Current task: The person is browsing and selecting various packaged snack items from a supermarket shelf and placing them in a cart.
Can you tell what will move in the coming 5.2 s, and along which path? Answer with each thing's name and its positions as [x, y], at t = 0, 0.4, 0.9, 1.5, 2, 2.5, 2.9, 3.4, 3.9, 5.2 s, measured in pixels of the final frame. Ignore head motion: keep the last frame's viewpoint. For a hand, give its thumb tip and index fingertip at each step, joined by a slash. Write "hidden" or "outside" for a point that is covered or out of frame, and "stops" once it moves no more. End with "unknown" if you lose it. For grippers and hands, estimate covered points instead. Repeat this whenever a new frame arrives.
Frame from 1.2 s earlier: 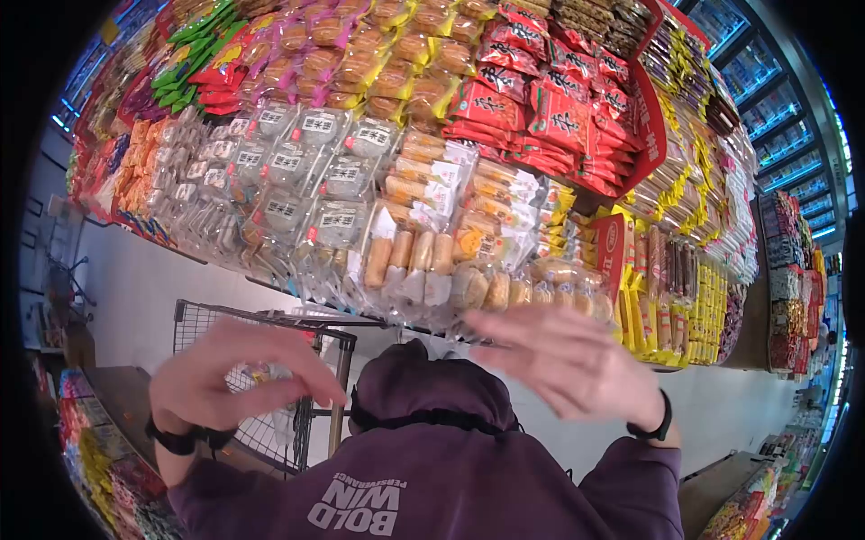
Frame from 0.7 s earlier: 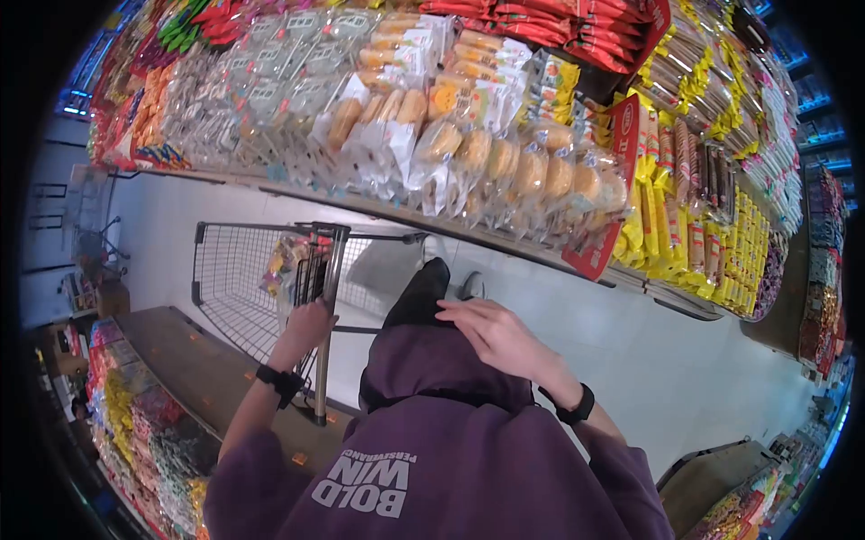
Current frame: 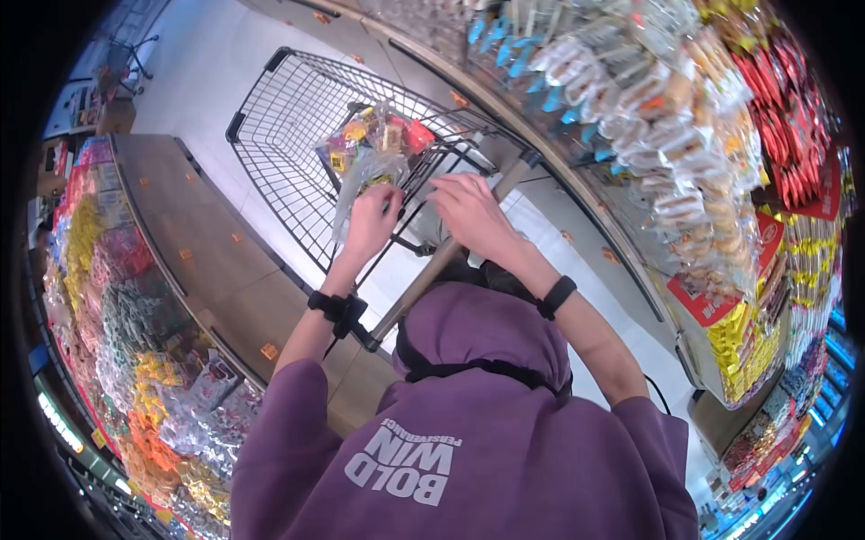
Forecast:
small white snack packet: hidden hidden hidden hidden hidden hidden hidden hidden [380, 179] [444, 181]
left hand: [397, 195]/[398, 194] [373, 203]/[367, 202] [366, 190]/[358, 185] [372, 191]/[377, 186] [375, 194]/[380, 189] [375, 191]/[377, 191] [378, 182]/[375, 188] [365, 180]/[366, 178] [375, 171]/[374, 166] [430, 160]/[431, 167]
right hand: [445, 209]/[436, 198] [441, 166]/[441, 163] [462, 168]/[458, 164] [463, 173]/[459, 167] [465, 178]/[459, 170] [462, 178]/[457, 171] [459, 174]/[454, 170] [457, 172]/[455, 172] [456, 167]/[458, 167] [444, 193]/[458, 192]

